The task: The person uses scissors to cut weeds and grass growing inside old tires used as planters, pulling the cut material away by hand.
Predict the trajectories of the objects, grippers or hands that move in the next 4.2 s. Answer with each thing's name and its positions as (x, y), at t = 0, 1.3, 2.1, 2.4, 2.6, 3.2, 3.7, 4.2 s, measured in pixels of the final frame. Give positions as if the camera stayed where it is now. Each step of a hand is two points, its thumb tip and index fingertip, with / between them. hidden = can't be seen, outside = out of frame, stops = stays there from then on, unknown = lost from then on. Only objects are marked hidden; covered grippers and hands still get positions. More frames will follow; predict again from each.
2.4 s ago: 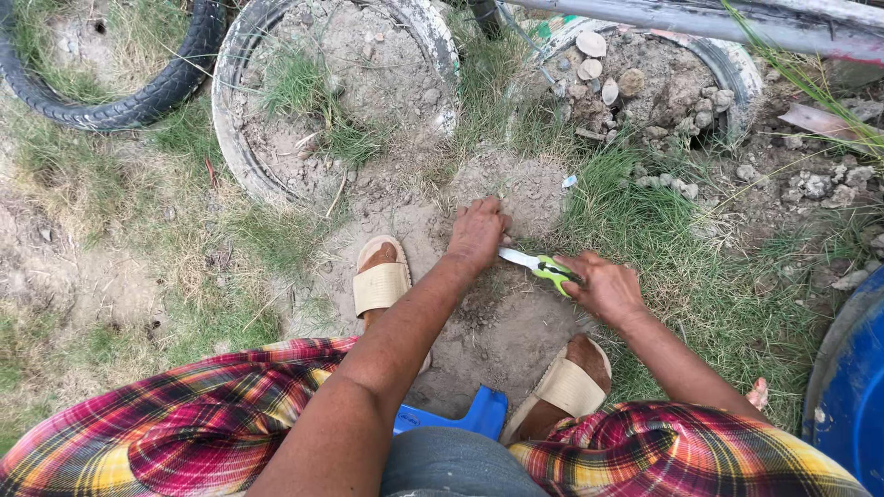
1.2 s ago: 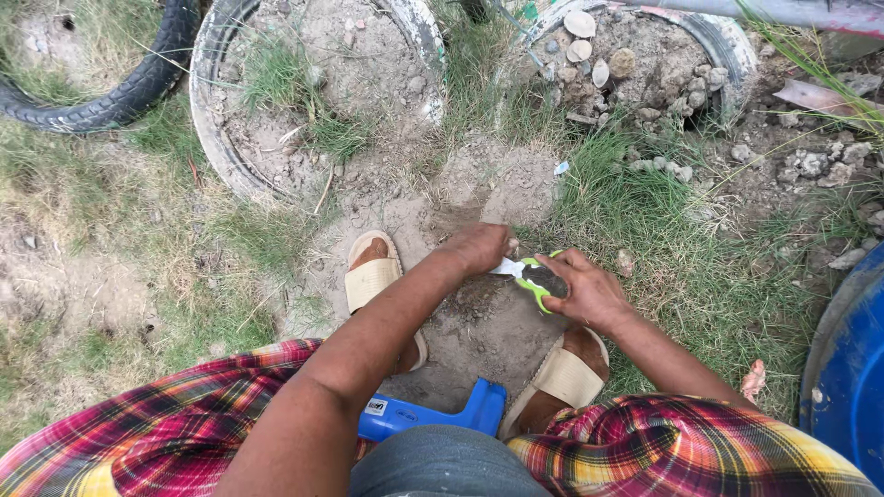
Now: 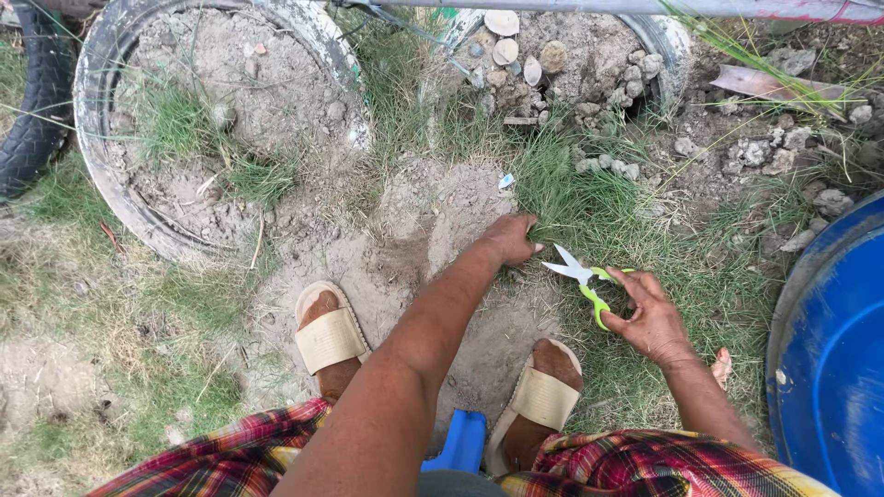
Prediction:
green-handled scissors: (586, 277) (592, 268) (647, 283) (626, 284) (604, 327) (641, 246) (668, 273) (613, 258)
small brown stone: (582, 264) (582, 264) (582, 264) (587, 261) (536, 324) (513, 349) stops
left hand: (542, 252)/(537, 233) (563, 209)/(567, 187) (600, 249)/(602, 225) (604, 224)/(603, 197) (604, 218)/(604, 190) (606, 226)/(610, 207) (591, 253)/(603, 199) (584, 229)/(591, 217)
right hand: (598, 318)/(606, 267) (602, 312)/(615, 264) (654, 325)/(676, 277) (644, 327)/(648, 281) (630, 360)/(612, 310) (651, 287)/(668, 237) (676, 317)/(691, 259) (634, 284)/(632, 258)

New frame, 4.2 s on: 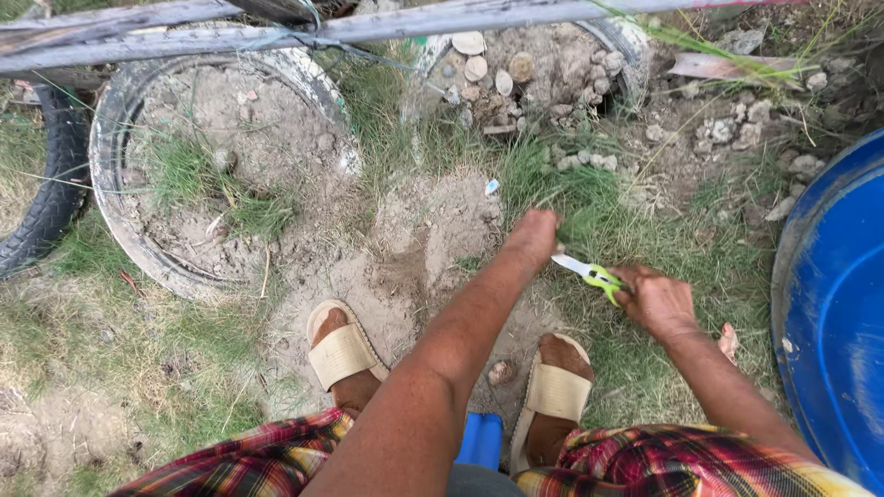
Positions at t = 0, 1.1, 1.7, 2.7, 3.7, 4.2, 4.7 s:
green-handled scissors: (591, 273) (687, 269) (641, 233) (629, 210) (620, 223) (611, 239) (583, 260)
left hand: (558, 249)/(564, 237) (654, 377)/(652, 331) (593, 230)/(586, 192) (560, 226)/(578, 217) (529, 222)/(530, 206) (572, 235)/(579, 204) (470, 230)/(459, 185)
right hand: (613, 298)/(609, 272) (685, 315)/(720, 262) (648, 274)/(664, 225) (652, 218)/(641, 189) (653, 234)/(640, 220) (633, 259)/(634, 232) (593, 292)/(609, 255)

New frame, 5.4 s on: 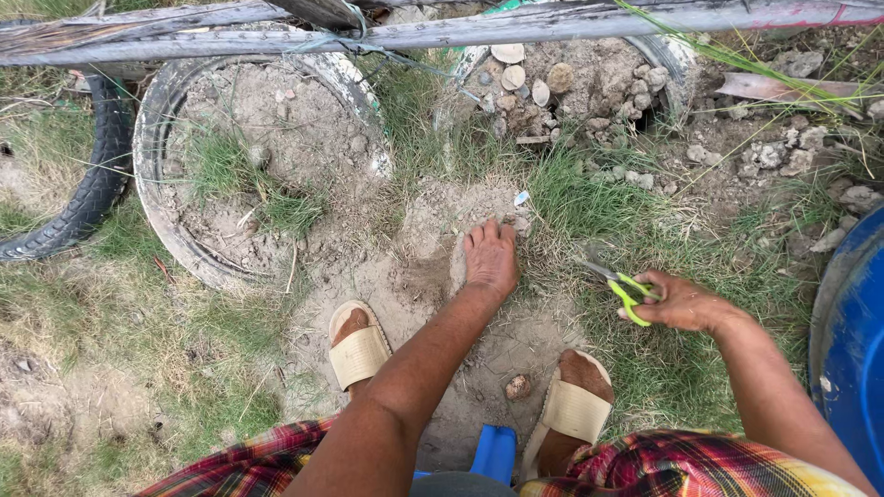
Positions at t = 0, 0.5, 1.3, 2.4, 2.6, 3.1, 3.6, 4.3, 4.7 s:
green-handled scissors: (619, 283) (574, 270) (554, 260) (541, 248) (539, 249) (538, 246) (554, 232) (568, 285) (556, 282)
small blue-white scrap: (521, 197) (521, 197) (521, 197) (521, 197) (521, 197) (521, 197) (512, 164) hidden hidden
clump of green grass: (562, 188) (562, 188) (562, 188) (562, 188) (562, 188) (562, 188) (563, 184) (589, 182) (589, 182)
right hand: (621, 315)/(631, 289) (570, 292)/(587, 283) (551, 275)/(563, 283) (534, 261)/(547, 268) (537, 269)/(548, 261) (535, 262)/(540, 262) (550, 250)/(550, 250) (562, 297)/(580, 316) (550, 300)/(571, 312)

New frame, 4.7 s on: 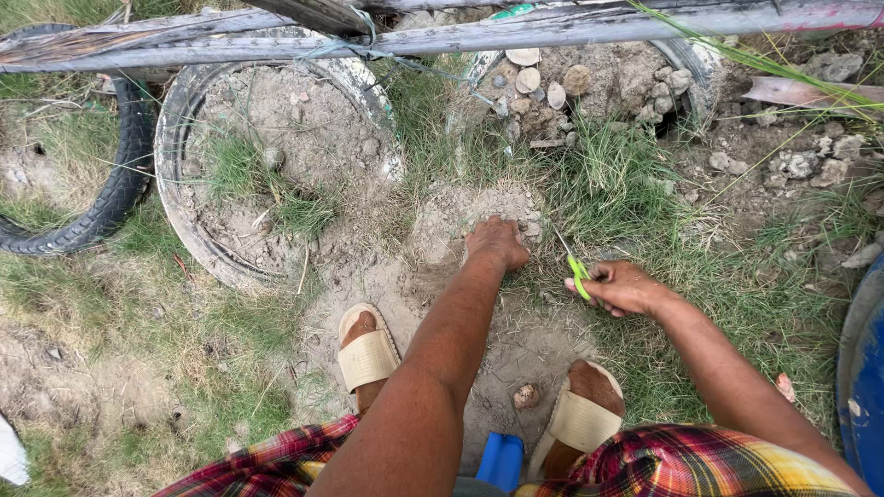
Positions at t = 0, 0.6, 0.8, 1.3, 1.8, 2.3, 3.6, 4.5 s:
green-handled scissors: (575, 266) (588, 231) (626, 231) (582, 209) (565, 196) (545, 195) (512, 187) (557, 181)
clump of green grass: (608, 163) (607, 160) (616, 147) (584, 142) stops
left hand: (524, 257)/(515, 237) (521, 252)/(514, 232) (518, 247)/(514, 228) (469, 238)/(470, 214) (484, 242)/(470, 227) (478, 242)/(467, 231) stops
right hand: (569, 285)/(590, 297) (583, 253)/(588, 250) (631, 240)/(611, 254) (588, 248)/(599, 222) (575, 231)/(579, 193) (563, 217)/(558, 190) (532, 215)/(525, 174) (567, 218)/(569, 172)

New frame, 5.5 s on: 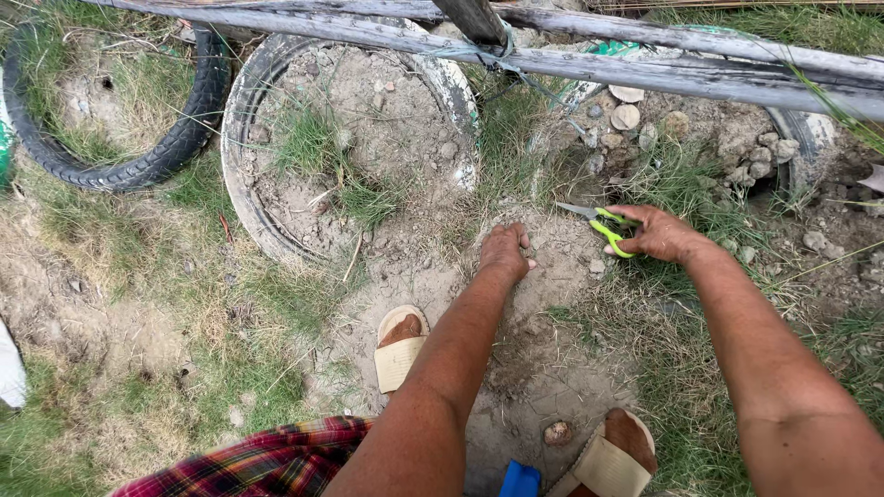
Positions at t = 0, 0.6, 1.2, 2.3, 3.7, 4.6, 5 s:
green-handled scissors: (601, 218) (602, 219) (550, 208) (560, 217) (685, 235) (603, 266) (584, 222)
left hand: (534, 266)/(528, 250) (535, 268)/(526, 253) (536, 269)/(525, 253) (529, 264)/(526, 254) (583, 223)/(588, 230) (456, 171)/(465, 123) (460, 197)/(480, 176)
right hand: (609, 255)/(608, 210) (610, 256)/(611, 215) (570, 242)/(567, 194) (575, 242)/(574, 212) (657, 259)/(686, 237) (599, 306)/(641, 266) (585, 259)/(617, 217)

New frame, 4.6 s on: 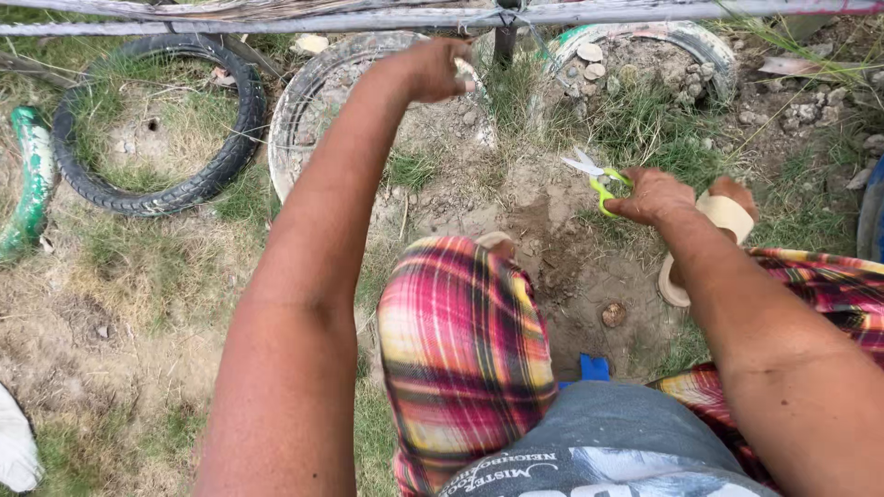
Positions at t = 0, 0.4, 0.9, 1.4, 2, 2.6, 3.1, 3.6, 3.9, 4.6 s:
green-handled scissors: (598, 177) (574, 156) (553, 138) (566, 140) (548, 116) (573, 126) (537, 146) (598, 100) (589, 97) (546, 57)
left hand: (475, 88)/(473, 58) (471, 141)/(483, 126) (478, 122)/(500, 112) (490, 131)/(536, 114) (497, 120)/(499, 112) (487, 112)/(497, 116) (488, 111)/(500, 112) (536, 114)/(504, 51) (550, 78)/(522, 52) (513, 58)/(497, 58)
right hand: (602, 206)/(628, 172) (581, 184)/(599, 148) (562, 168)/(575, 131) (584, 168)/(586, 130) (560, 149)/(563, 102) (592, 154)/(587, 108) (562, 153)/(552, 140) (608, 137)/(620, 91) (600, 128)/(610, 84) (559, 83)/(563, 50)

